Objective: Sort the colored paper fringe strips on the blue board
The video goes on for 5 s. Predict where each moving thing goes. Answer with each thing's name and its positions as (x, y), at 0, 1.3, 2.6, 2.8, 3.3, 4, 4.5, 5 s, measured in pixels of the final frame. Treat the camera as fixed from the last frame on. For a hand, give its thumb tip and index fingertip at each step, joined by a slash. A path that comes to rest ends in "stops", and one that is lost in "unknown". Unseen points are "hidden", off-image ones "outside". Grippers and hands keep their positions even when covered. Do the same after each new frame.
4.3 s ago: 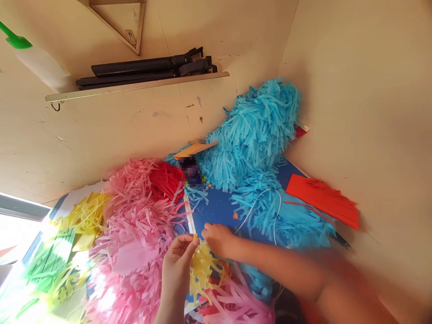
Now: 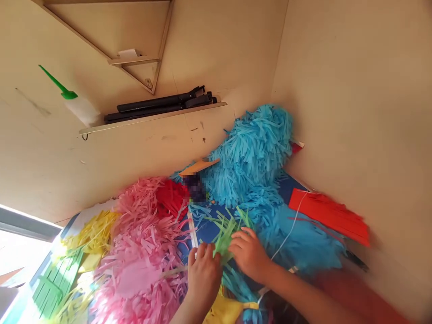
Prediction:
light green paper fringe strip: (225, 238) (216, 237) (218, 245) (219, 245) (220, 248) (223, 242) (221, 243) (218, 243)
left hand: (214, 257)/(217, 260) (201, 253)/(206, 238) (207, 247)/(207, 251) (208, 248)/(207, 257) (208, 249)/(206, 256) (209, 251)/(216, 249) (216, 259)/(218, 251) (210, 251)/(216, 252)
right hand: (232, 250)/(228, 252) (211, 270)/(208, 264) (224, 239)/(227, 239) (225, 237)/(230, 241) (226, 239)/(229, 240) (230, 233)/(231, 227) (231, 240)/(231, 245) (227, 244)/(226, 246)

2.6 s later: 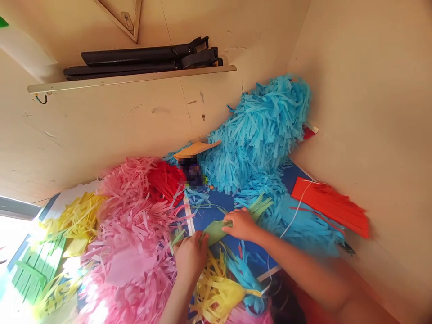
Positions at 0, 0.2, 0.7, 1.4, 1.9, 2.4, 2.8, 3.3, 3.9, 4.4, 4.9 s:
left hand: (204, 235)/(203, 238) (205, 236)/(204, 244) (205, 237)/(203, 243) (206, 239)/(214, 236) (214, 247)/(216, 238) (207, 239)/(213, 239) (204, 239)/(206, 242) (203, 233)/(203, 240) (203, 231)/(206, 225) (218, 233)/(216, 235) (208, 236)/(213, 236)
right hand: (222, 226)/(225, 226) (223, 224)/(228, 228) (224, 226)/(227, 227) (228, 221)/(229, 215) (230, 228)/(229, 233) (226, 232)/(224, 234) (228, 224)/(229, 227) (225, 222)/(232, 226) (227, 219)/(230, 216) (224, 223)/(226, 226) (225, 223)/(226, 228)

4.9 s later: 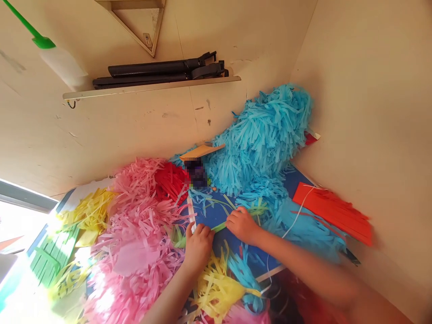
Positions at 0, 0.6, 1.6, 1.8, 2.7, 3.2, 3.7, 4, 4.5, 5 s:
light green paper fringe strip: (219, 228) (218, 228) (219, 227) (219, 226) (220, 228) (221, 227) (215, 225) (236, 259) (220, 265) (194, 267)
left hand: (209, 234)/(214, 235) (206, 230)/(205, 235) (214, 230)/(214, 234) (212, 228)/(213, 232) (206, 230)/(206, 233) (212, 232)/(219, 231) (208, 228)/(215, 227) (210, 238)/(218, 238) (211, 240)/(213, 241) (176, 236)/(180, 241)
right hand: (227, 223)/(227, 228) (229, 220)/(233, 222) (222, 223)/(226, 226) (219, 227)/(220, 225) (232, 222)/(234, 223) (228, 222)/(228, 227) (217, 223)/(217, 228) (220, 241)/(221, 240) (212, 238)/(215, 233) (218, 191)/(218, 195)

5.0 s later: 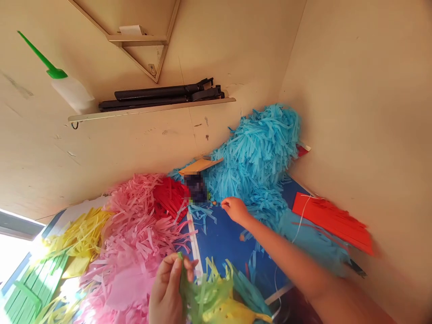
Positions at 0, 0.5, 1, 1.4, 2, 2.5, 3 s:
light green paper fringe strip: (201, 290) (210, 290) (220, 286) (222, 290) (228, 285) (232, 284) (231, 287)
left hand: (182, 256)/(185, 261) (198, 250)/(200, 256) (214, 251)/(214, 257) (217, 251)/(218, 259) (224, 255)/(224, 262) (225, 259)/(228, 266) (228, 262)/(228, 263)
right hand: (220, 204)/(220, 208) (218, 216)/(218, 217) (222, 247)/(217, 246) (225, 249)/(224, 250) (232, 250)/(229, 252) (229, 252)/(229, 256) (232, 252)/(232, 258)

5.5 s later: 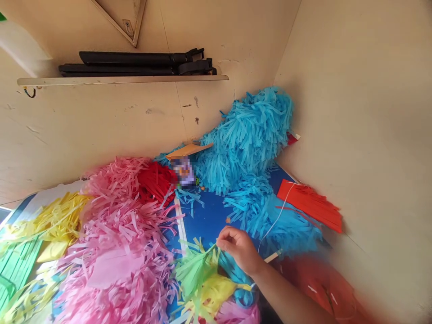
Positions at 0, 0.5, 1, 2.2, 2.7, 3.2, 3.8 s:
light green paper fringe strip: (199, 267) (217, 256) (213, 265) (224, 253) hidden hidden (207, 275)
white string: (279, 214) (279, 214) (279, 214) (279, 214) (275, 210) (283, 193) (262, 227)
right hand: (215, 240)/(218, 245) (221, 239)/(221, 245) (219, 240)/(218, 244) (230, 235)/(227, 236) (295, 173)/(296, 173) (259, 205)/(257, 212) (209, 244)/(210, 251)

